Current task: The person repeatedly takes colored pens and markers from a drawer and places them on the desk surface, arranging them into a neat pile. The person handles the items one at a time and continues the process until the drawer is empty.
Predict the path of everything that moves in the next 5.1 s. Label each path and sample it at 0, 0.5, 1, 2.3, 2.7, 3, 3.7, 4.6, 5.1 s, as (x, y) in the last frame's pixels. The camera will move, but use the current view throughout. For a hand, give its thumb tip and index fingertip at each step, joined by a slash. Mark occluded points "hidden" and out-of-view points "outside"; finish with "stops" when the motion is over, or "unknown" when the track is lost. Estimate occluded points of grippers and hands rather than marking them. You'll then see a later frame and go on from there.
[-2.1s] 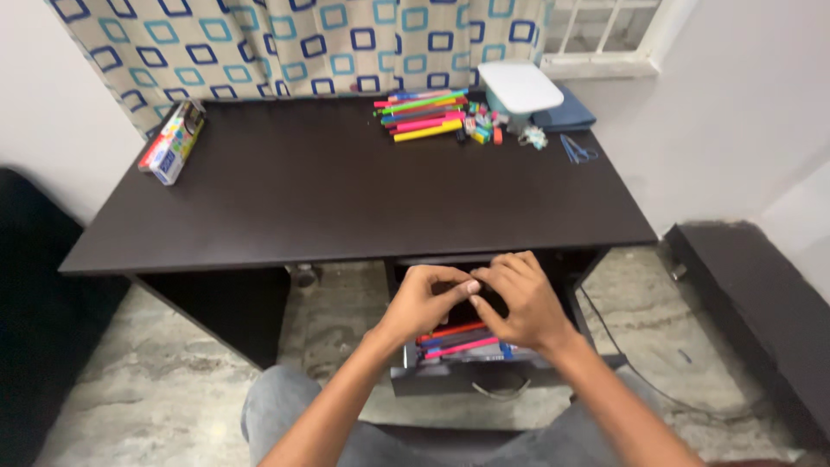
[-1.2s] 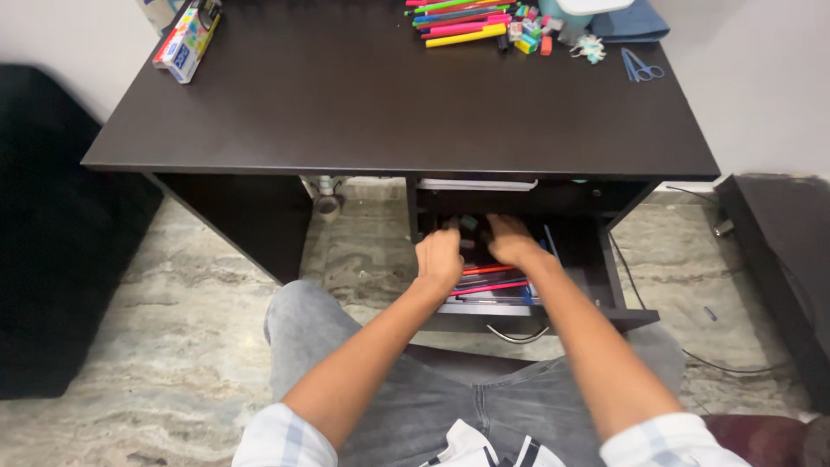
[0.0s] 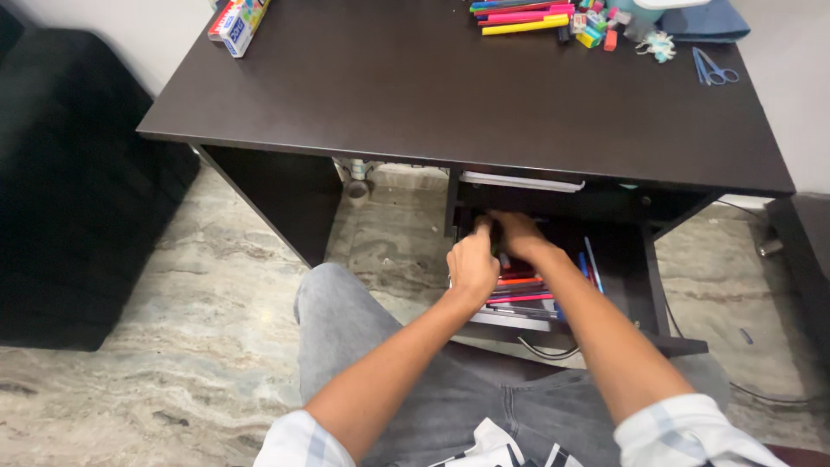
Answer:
pale pink pen with blue cap: hidden (531, 252) (542, 243) (596, 49) outside outside outside (522, 20) (524, 15)
left hand: (485, 253)/(487, 222) (501, 257)/(506, 242) (510, 253)/(512, 221) (540, 45)/(538, 36) (504, 11)/(503, 5) outside (488, 1)/outside (500, 36)/(492, 35) (497, 28)/(490, 19)
right hand: (494, 227)/(486, 215) (554, 253)/(548, 237) (586, 257)/(579, 251) (639, 74)/(667, 32) (561, 39)/outside (542, 15)/outside (536, 24)/outside (550, 25)/(548, 19) (555, 19)/(554, 8)

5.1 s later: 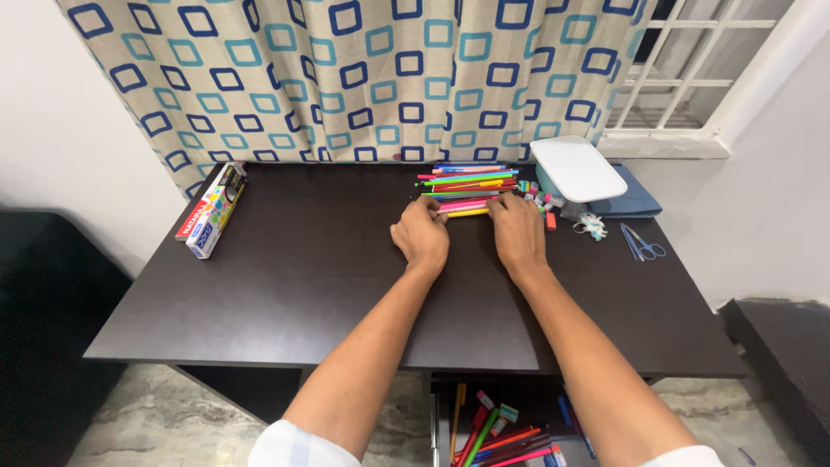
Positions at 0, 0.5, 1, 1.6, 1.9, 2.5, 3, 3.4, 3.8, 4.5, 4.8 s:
small teal and yellow striped eraser: (508, 414) (508, 414) (508, 414) (508, 414) (508, 414) (506, 411) (530, 409) (562, 300) (496, 221) (525, 201) (525, 191)
left hand: (444, 216)/(437, 210) (435, 215)/(432, 205) (447, 227)/(440, 218) (498, 363)/(493, 347) (515, 458)/(514, 442) (490, 410)/(497, 401) (520, 412)/(520, 400) (555, 320)/(556, 304) (489, 238)/(487, 223) (510, 233)/(507, 221) (512, 229)/(508, 219)
right hand: (491, 212)/(490, 203) (486, 217)/(484, 199) (486, 234)/(488, 222) (509, 364)/(511, 361) (559, 457)/(557, 448) (518, 423)/(517, 402) (543, 420)/(544, 412) (584, 320)/(571, 293) (506, 238)/(508, 219) (533, 207)/(539, 202) (537, 202)/(540, 197)

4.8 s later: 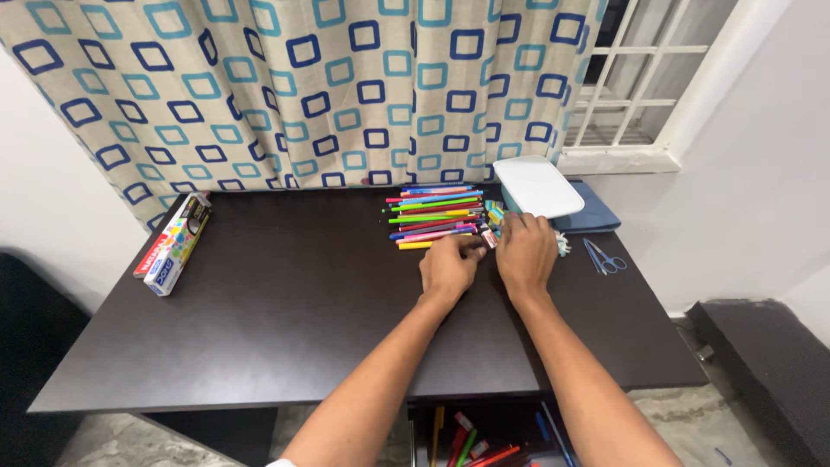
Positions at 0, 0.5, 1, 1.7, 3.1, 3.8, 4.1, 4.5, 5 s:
short blue pen cap: (542, 427) (542, 427) (542, 427) (542, 427) (553, 417) (498, 289) (468, 270) (451, 237) (464, 205)
left hand: (482, 252)/(478, 242) (491, 276)/(486, 267) (496, 379)/(493, 365) (509, 453)/(513, 436) (555, 446)/(551, 421) (488, 297)/(483, 281) (460, 278)/(454, 264) (438, 243)/(438, 226) (425, 225)/(426, 209)
right hand: (505, 225)/(506, 219) (494, 262)/(493, 253) (505, 381)/(500, 367) (574, 449)/(561, 425) (549, 440)/(553, 431) (512, 311)/(507, 292) (481, 282)/(485, 267) (463, 249)/(466, 238) (469, 215)/(475, 208)

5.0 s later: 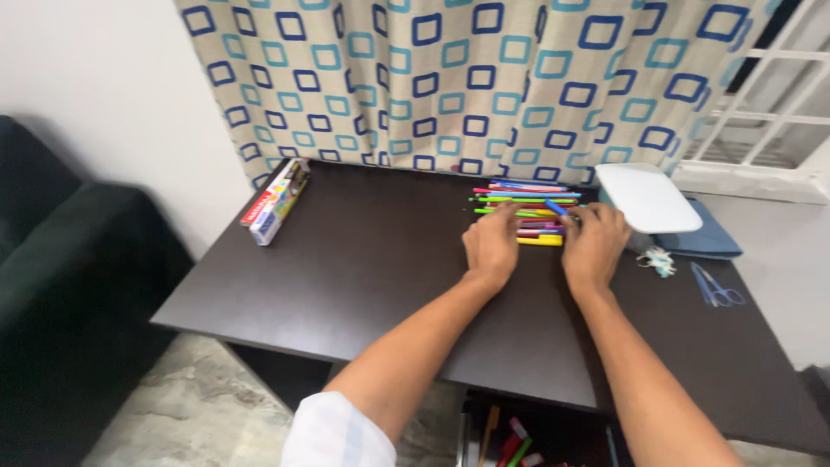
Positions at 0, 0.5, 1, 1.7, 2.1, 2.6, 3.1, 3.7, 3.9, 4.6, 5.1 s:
brown pen: hidden hidden hidden hidden outside outside outside (586, 460) (607, 428) (548, 234) (525, 231)
left hand: (514, 221)/(518, 205) (520, 223)/(521, 207) (555, 264)/(553, 250) outside/(628, 458) outside outside outside/(548, 466) (554, 465)/(553, 453) (558, 443)/(559, 431) (521, 267)/(502, 223) (545, 239)/(494, 193)
right hand: (563, 219)/(571, 212) (566, 226)/(566, 217) (561, 264)/(559, 255) (651, 462)/(649, 455) outside outside outside outside outside/(679, 453) (566, 282)/(604, 239) (543, 239)/(582, 208)

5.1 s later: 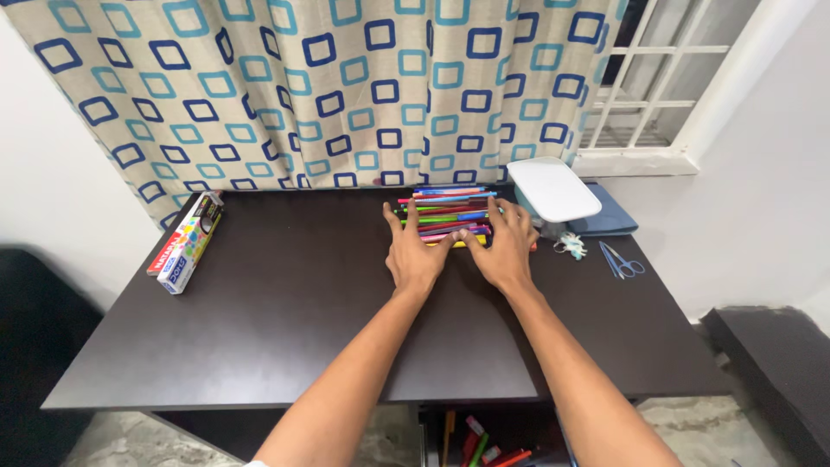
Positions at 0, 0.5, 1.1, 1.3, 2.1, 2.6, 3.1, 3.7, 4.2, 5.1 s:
small white eraser: (492, 454) (492, 454) (492, 454) (492, 454) (490, 456) (490, 457) (491, 453) (527, 424) (485, 314) (497, 211)
left hand: (461, 235)/(410, 198) (455, 236)/(408, 202) (468, 265)/(464, 255) (468, 311)/(476, 295) (498, 461)/(499, 439) (474, 443)/(483, 433) (480, 450)/(485, 444) (524, 417)/(524, 413) (484, 317)/(483, 302) (456, 241)/(452, 231)
right hand: (462, 235)/(492, 201) (460, 237)/(488, 202) (461, 280)/(470, 252) (468, 319)/(474, 294) (561, 466)/(554, 457) (505, 456)/(500, 441) (499, 459)/(501, 454) (543, 423)/(539, 406) (489, 326)/(489, 293) (491, 228)/(494, 213)

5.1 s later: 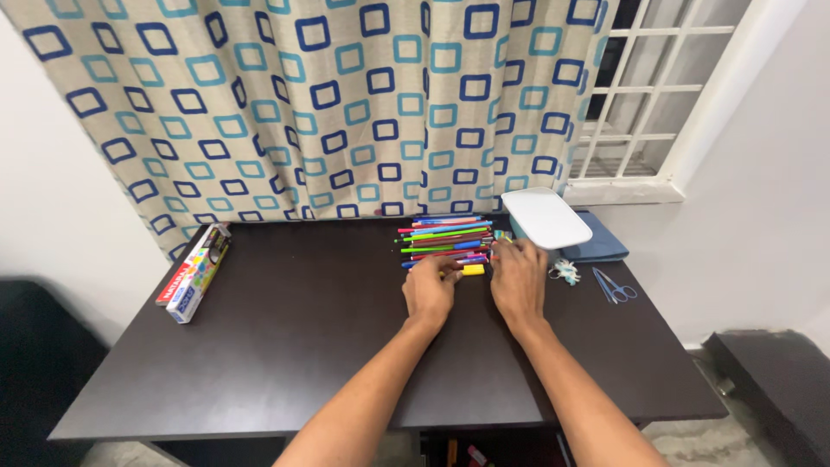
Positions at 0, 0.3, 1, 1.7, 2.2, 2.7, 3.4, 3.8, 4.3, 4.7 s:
light blue pen with blue cap: outside outside outside outside outside outside outside outside (521, 360) (472, 275)
left hand: (459, 273)/(455, 263) (460, 271)/(456, 264) (486, 319)/(485, 313) outside/(540, 464) (493, 462)/(494, 440) outside/(506, 453) (496, 462)/(497, 453) outside/(512, 460) (464, 344)/(459, 331) (450, 304)/(426, 260)
right hand: (493, 259)/(495, 245) (500, 259)/(495, 246) (495, 324)/(491, 315) outside outside/(578, 451) outside/(567, 462) (561, 465)/(551, 447) (596, 453)/(582, 438) (560, 323)/(565, 310) (506, 281)/(528, 244)

